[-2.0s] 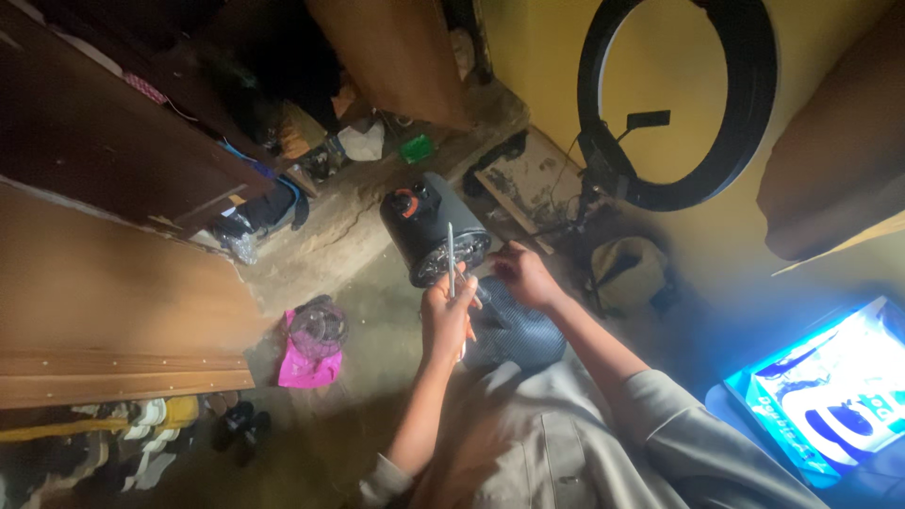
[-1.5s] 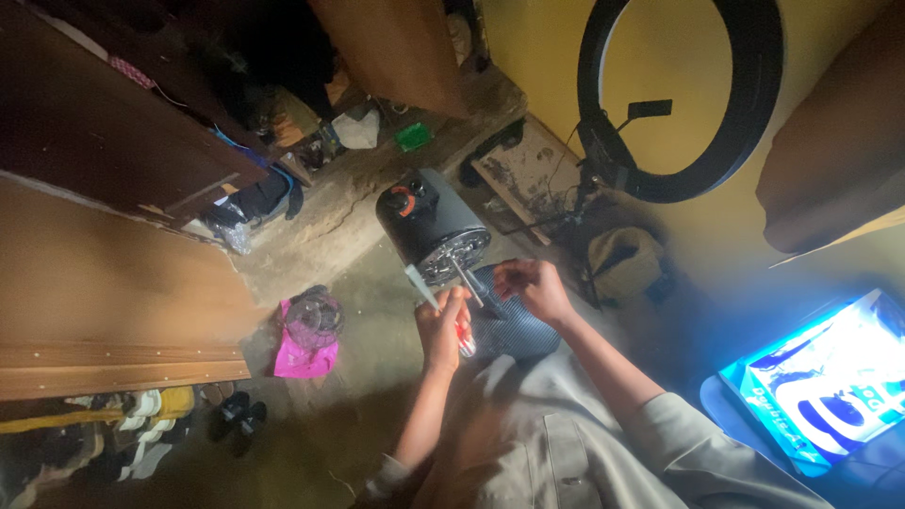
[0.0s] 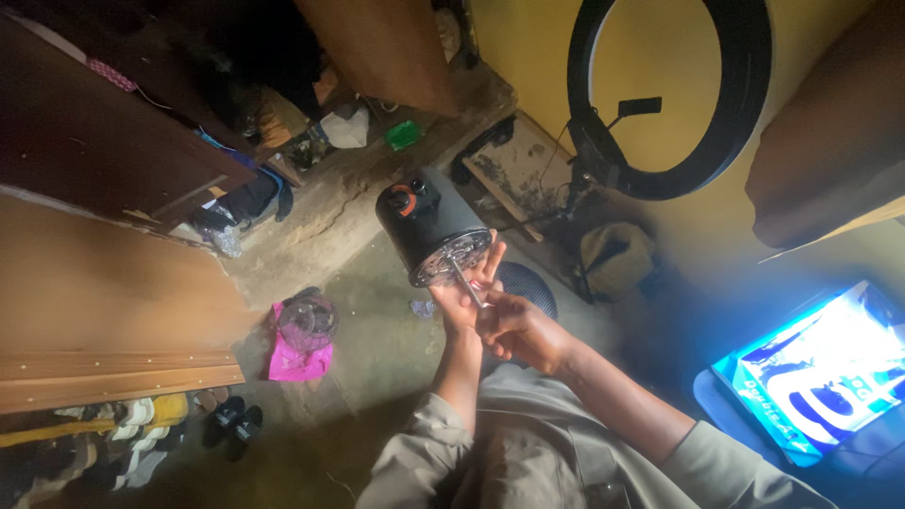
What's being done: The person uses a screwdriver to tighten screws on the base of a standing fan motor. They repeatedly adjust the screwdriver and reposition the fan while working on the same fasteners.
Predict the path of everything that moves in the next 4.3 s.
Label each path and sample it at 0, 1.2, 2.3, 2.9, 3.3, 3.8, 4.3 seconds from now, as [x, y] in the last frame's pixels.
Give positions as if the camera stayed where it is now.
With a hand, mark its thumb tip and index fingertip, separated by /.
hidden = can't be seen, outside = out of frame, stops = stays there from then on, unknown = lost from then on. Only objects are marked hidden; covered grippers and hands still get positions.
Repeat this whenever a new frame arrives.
red and white handled screwdriver: [478, 293] [474, 298] [461, 306] [423, 341] [455, 319] [451, 310] [467, 302]
black standing fan without blades: [434, 228] [431, 230] [430, 227] [425, 249] [413, 253] [410, 249] [425, 237]
left hand: [425, 272]/[477, 240] [429, 264]/[471, 251] [436, 264]/[463, 258] [408, 311]/[432, 325] [463, 302]/[472, 311] [463, 299]/[472, 303] [475, 295]/[475, 289]
right hand: [491, 329]/[469, 306] [483, 311]/[464, 299] [511, 270]/[502, 268] [464, 286]/[463, 272] [454, 288]/[460, 281] [457, 282]/[462, 272] [457, 280]/[459, 275]

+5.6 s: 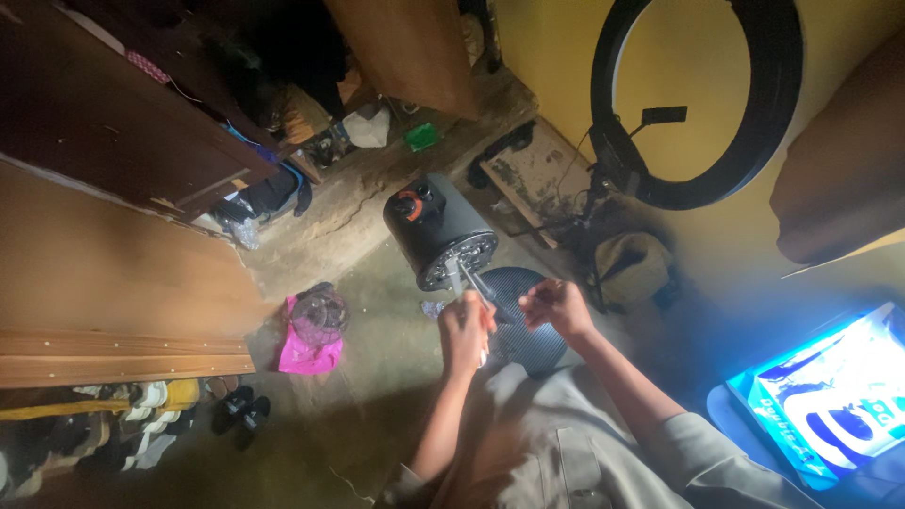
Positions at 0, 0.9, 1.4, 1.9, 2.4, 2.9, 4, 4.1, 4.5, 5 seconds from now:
red and white handled screwdriver: [465, 308] [493, 309] stops
black standing fan without blades: [440, 232] [456, 237] stops
left hand: [472, 291]/[489, 310] [445, 271]/[491, 253] [459, 266]/[493, 244] [456, 265]/[496, 252] [463, 272]/[490, 263] [465, 270]/[498, 265] [461, 271]/[494, 264] [461, 271]/[495, 264] [461, 273]/[495, 266] [466, 267]/[494, 256]
right hand: [524, 297]/[528, 298] [532, 306]/[518, 296] [530, 317]/[513, 301] [533, 286]/[527, 277] [514, 272]/[513, 270] [513, 268]/[514, 266] [511, 264]/[515, 261] [511, 265]/[515, 261] [518, 270]/[520, 259] [540, 275]/[533, 274]

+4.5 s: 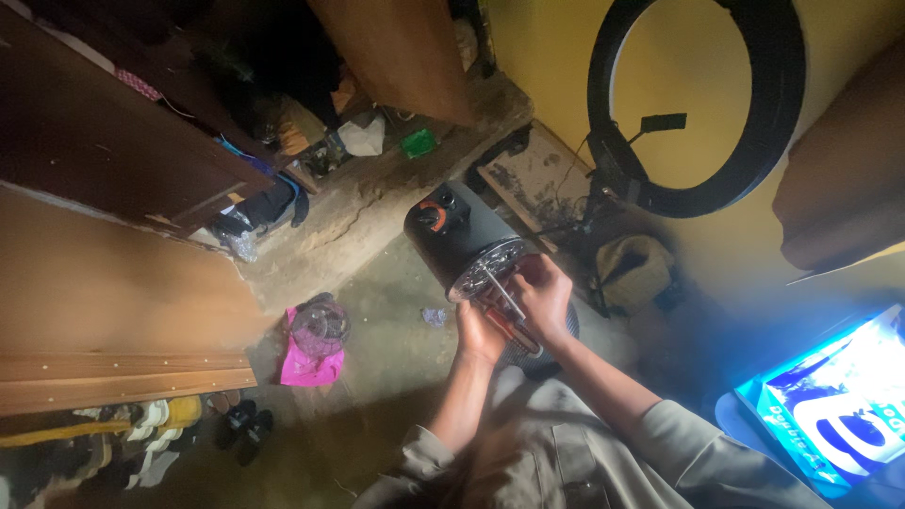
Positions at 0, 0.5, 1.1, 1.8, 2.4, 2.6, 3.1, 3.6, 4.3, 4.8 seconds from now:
red and white handled screwdriver: [496, 315] [492, 313] [485, 321] [484, 327] [498, 343] [491, 338] [487, 334] [486, 335] [480, 335] [459, 331]
black standing fan without blades: [464, 240] [457, 241] [454, 244] [459, 246] [446, 257] [453, 253] [448, 252] [450, 257] [446, 255] [443, 252]
left hand: [462, 281]/[496, 273] [466, 275]/[494, 263] [445, 284]/[490, 279] [445, 287]/[491, 281] [480, 318]/[488, 284] [458, 315]/[486, 282] [469, 305]/[481, 284] [476, 304]/[480, 289] [486, 305]/[458, 295] [487, 302]/[442, 294]
right hand: [519, 276]/[520, 266] [540, 280]/[534, 279] [497, 290]/[499, 273] [498, 288]/[516, 259] [490, 284]/[521, 266] [495, 282]/[497, 225] [491, 291]/[496, 285] [489, 300]/[501, 285] [483, 295]/[494, 288] [481, 290]/[493, 285]

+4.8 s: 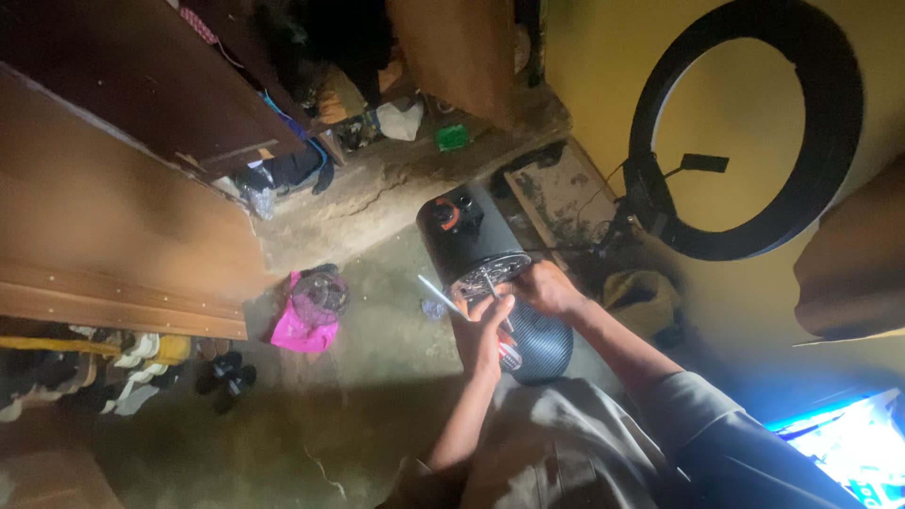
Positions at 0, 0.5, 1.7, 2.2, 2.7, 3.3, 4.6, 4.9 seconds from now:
red and white handled screwdriver: [474, 324] [473, 315] [434, 320] [488, 330] [514, 315] [505, 312] [495, 321] [496, 319]
black standing fan without blades: [472, 243] [474, 240] [480, 233] [480, 236] [487, 231] stops
left hand: [509, 301]/[462, 284] [506, 295]/[464, 282] [441, 289]/[449, 305] [453, 292]/[500, 283] [457, 283]/[520, 256] [452, 280]/[519, 259] [455, 281]/[508, 275] [453, 285]/[504, 276]
right hand: [502, 288]/[514, 286] [500, 289]/[498, 275] [500, 284]/[519, 283] [509, 286]/[522, 277] [516, 320]/[511, 306] [511, 321]/[512, 338] [563, 316]/[557, 313] [572, 292]/[567, 291]

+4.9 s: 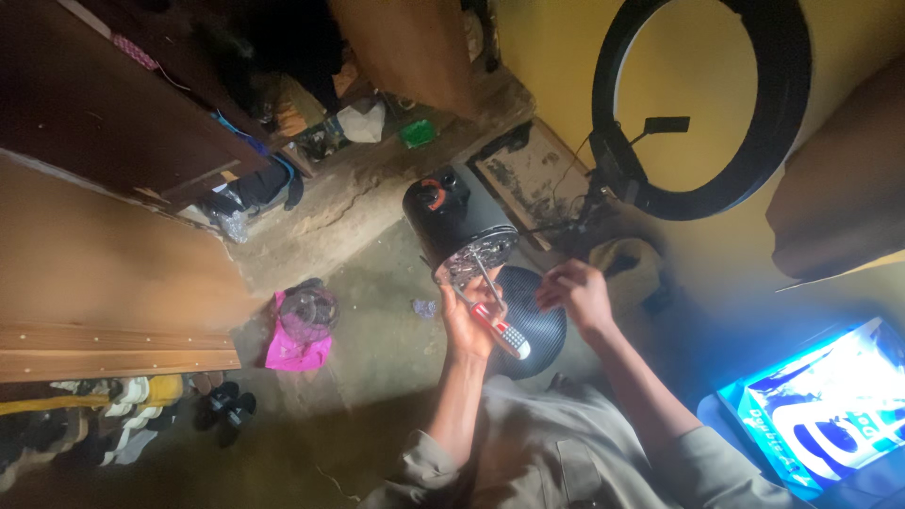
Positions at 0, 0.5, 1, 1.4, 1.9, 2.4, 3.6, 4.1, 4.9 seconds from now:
red and white handled screwdriver: [484, 314] [470, 305] [475, 310] [469, 308] [441, 310] [432, 308] [435, 334] [455, 322] [470, 293]
black standing fan without blades: [460, 228] [437, 219] [431, 227] [419, 234] [441, 192] stops
left hand: [437, 287]/[486, 271] [421, 279]/[476, 261] [419, 284]/[478, 264] [438, 288]/[471, 266] [464, 303]/[447, 284] [457, 291]/[452, 283] [433, 314]/[444, 312] [459, 308]/[475, 305] [418, 258]/[474, 232]
right hand: [554, 277]/[549, 277] [622, 298]/[619, 294] [612, 346]/[609, 345] [575, 340]/[574, 340] [546, 301]/[542, 301] [543, 283]/[552, 284] [528, 276]/[528, 279] [515, 274]/[516, 274] [519, 264]/[520, 263]

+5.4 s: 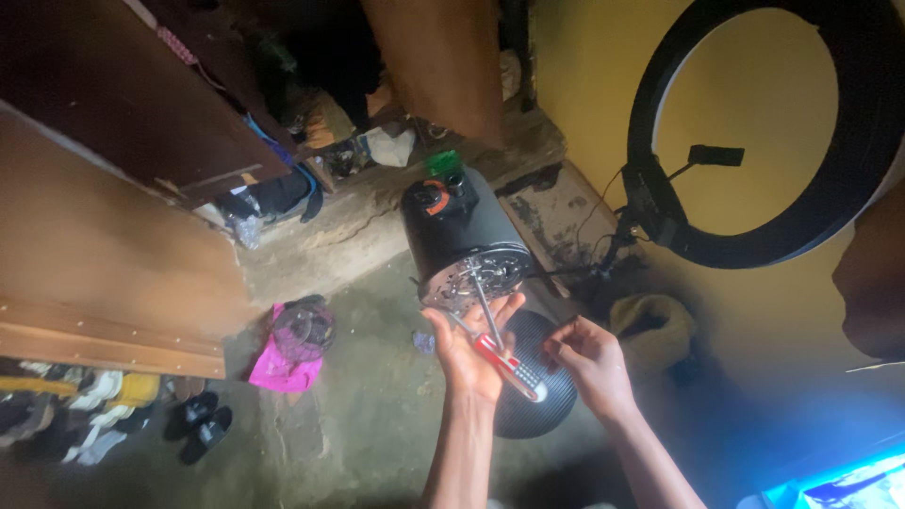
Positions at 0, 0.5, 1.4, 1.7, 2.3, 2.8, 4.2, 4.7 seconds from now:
red and white handled screwdriver: [489, 351] [494, 347] [490, 338] [498, 341] [492, 344] [482, 349] [461, 294] [467, 303]
black standing fan without blades: [465, 240] [465, 240] [460, 193] [451, 182] [442, 174] [432, 147] [435, 80] [432, 78]
left hand: [420, 313]/[504, 293] [432, 301]/[509, 287] [491, 302]/[505, 285] [492, 303]/[506, 289] [488, 306]/[503, 294] [462, 314]/[486, 289] [495, 285]/[467, 250] [498, 293]/[492, 274]
right hand: [552, 348]/[552, 347] [553, 335]/[553, 333] [529, 297]/[529, 293] [534, 293]/[530, 288] [521, 296]/[528, 289] [523, 293]/[537, 290] [498, 237]/[504, 218] [502, 245]/[506, 226]

